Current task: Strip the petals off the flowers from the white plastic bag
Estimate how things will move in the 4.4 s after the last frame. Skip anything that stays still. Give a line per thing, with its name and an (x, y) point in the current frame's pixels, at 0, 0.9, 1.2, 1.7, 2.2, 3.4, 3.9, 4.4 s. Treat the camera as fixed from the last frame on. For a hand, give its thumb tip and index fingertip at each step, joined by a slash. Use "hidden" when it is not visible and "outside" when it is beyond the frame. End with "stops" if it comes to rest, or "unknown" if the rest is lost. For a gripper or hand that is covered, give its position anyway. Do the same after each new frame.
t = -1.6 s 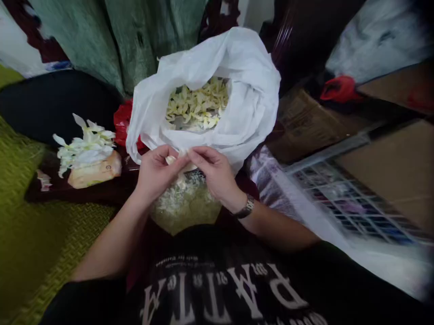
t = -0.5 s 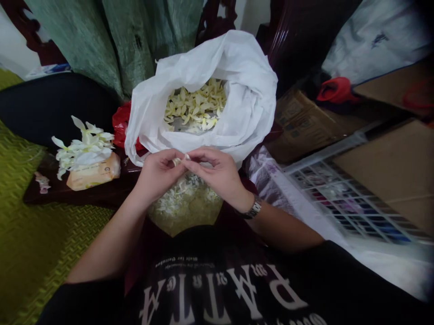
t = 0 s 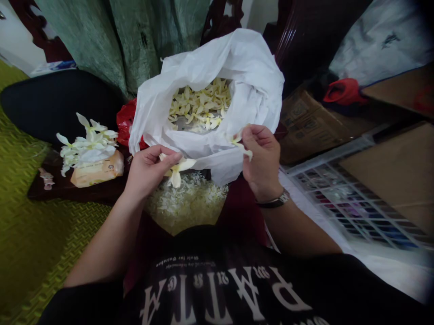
pale yellow-white flower: (177, 168) (187, 173) (188, 168) (186, 165) stops
left hand: (184, 157)/(178, 157) (197, 162)/(192, 155) (193, 164)/(189, 163) (201, 165)/(188, 160) (203, 163)/(187, 163) (205, 172)/(192, 172) (195, 165)/(191, 172) (194, 163)/(184, 162)
right hand: (242, 130)/(241, 134) (188, 170)/(188, 168) (190, 166)/(193, 165) (197, 157)/(194, 160) (194, 158)/(192, 156) (192, 158)/(193, 160) (191, 156)/(190, 157) (199, 149)/(196, 151)

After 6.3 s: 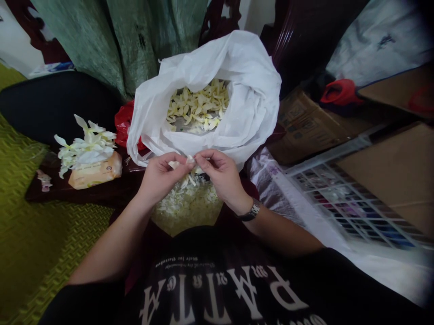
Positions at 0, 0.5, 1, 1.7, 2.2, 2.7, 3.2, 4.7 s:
pale yellow-white flower: (187, 166) (187, 165) (167, 164) (185, 160) (185, 157) (186, 158) (187, 162) (187, 162)
left hand: (197, 167)/(187, 168) (198, 168)/(190, 163) (167, 152)/(165, 158) (183, 157)/(178, 159) (185, 155)/(188, 156) (195, 163)/(189, 163) (197, 165)/(188, 166) (192, 160)/(185, 160)
right hand: (196, 159)/(196, 160) (193, 164)/(194, 167) (225, 157)/(226, 158) (188, 161)/(192, 161) (192, 162)/(199, 150) (194, 160)/(192, 160) (197, 157)/(196, 157) (187, 174)/(190, 159)

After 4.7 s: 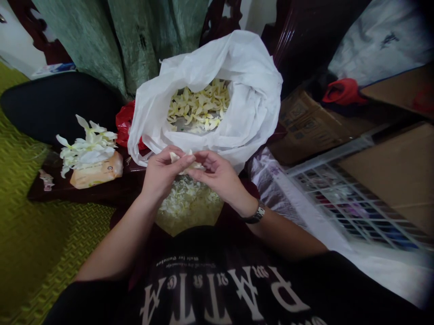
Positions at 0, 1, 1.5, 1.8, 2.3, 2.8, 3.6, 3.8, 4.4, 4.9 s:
pale yellow-white flower: (188, 162) (172, 169) (196, 170) (195, 168) (191, 162) (172, 163) (245, 153) (246, 154) (226, 176) (234, 172)
left hand: (193, 160)/(186, 159) (168, 139)/(175, 153) (190, 159)/(187, 173) (200, 169)/(192, 175) (190, 165)/(175, 180) (166, 135)/(185, 151) (198, 151)/(192, 153) (195, 149)/(193, 152) (205, 166)/(206, 157) (212, 170)/(220, 167)
right hand: (188, 174)/(191, 159) (203, 150)/(203, 155) (204, 149)/(204, 154) (204, 148)/(204, 151) (212, 157)/(206, 150) (179, 171)/(182, 164) (237, 155)/(241, 150) (237, 157)/(242, 151) (221, 179)/(221, 175) (230, 172)/(232, 171)

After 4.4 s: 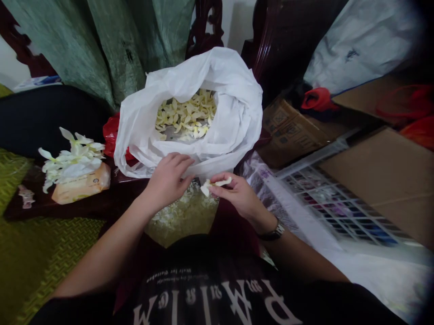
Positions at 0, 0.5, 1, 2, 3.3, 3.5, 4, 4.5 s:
pale yellow-white flower: (213, 185) (222, 180) (205, 173) (187, 174) (168, 169) (174, 171) hidden hidden
left hand: (192, 176)/(193, 167) (201, 179)/(209, 176) (203, 171)/(206, 175) (190, 171)/(179, 178) (171, 163)/(166, 168) (176, 166)/(171, 173) (181, 139)/(175, 146) (188, 127)/(183, 126)
right hand: (208, 189)/(209, 184) (217, 180)/(220, 179) (202, 177)/(205, 176) (188, 180)/(192, 171) (214, 155)/(215, 159) (205, 164)/(207, 166) (209, 162)/(206, 159) (220, 167)/(217, 163)

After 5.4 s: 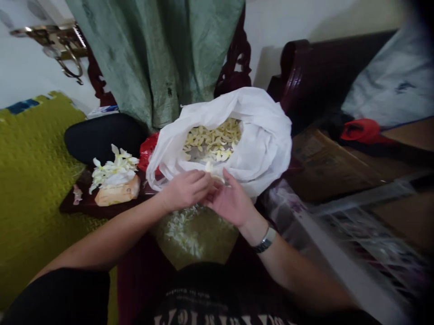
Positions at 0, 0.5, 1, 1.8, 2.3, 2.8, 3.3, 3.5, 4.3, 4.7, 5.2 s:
pale yellow-white flower: (210, 170) (218, 193) (220, 192) hidden hidden hidden (213, 176) (213, 194) (201, 194) (199, 192) (196, 194)
left hand: (210, 191)/(218, 188) (153, 155)/(151, 155) (149, 153)/(146, 150) (216, 189)/(222, 164) (213, 176)/(208, 146) (219, 175)/(215, 138) (199, 165)/(203, 161) (207, 180)/(204, 173) (204, 189)/(201, 191) (202, 188)/(200, 185) (201, 187)/(197, 185)
right hand: (219, 169)/(210, 179) (218, 189)/(212, 181) (222, 186)/(215, 178) (224, 172)/(201, 164) (219, 168)/(202, 157) (225, 162)/(202, 155) (217, 171)/(217, 154) (216, 176)/(221, 149) (206, 186)/(206, 185) (202, 192)/(205, 192) (200, 193)/(202, 193)

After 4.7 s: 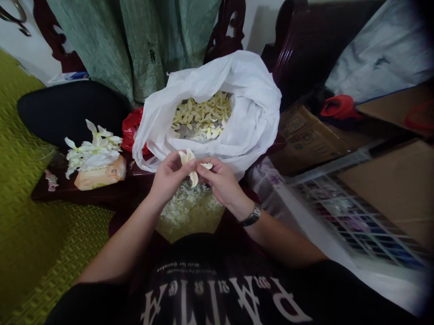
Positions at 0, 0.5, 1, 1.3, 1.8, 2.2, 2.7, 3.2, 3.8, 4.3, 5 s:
pale yellow-white flower: (193, 166) (189, 168) (189, 166) (187, 168) (188, 167) (187, 168) (186, 168) (186, 168) (186, 168) (171, 166) (172, 177)
left hand: (195, 161)/(193, 160) (194, 160)/(189, 160) (195, 162)/(192, 159) (197, 164)/(189, 166) (200, 165)/(195, 166) (203, 167)/(189, 170) (202, 166)/(190, 170) (199, 166)/(192, 169) (188, 163)/(184, 166) (174, 156)/(172, 157) (181, 163)/(181, 160)
right hand: (196, 165)/(198, 166) (194, 166)/(195, 167) (195, 165)/(196, 165) (198, 164)/(198, 160) (198, 162)/(197, 159) (198, 161)/(196, 161) (198, 159)/(197, 159) (200, 159)/(195, 160) (217, 150)/(214, 157) (246, 148)/(241, 155) (219, 160)/(218, 167)

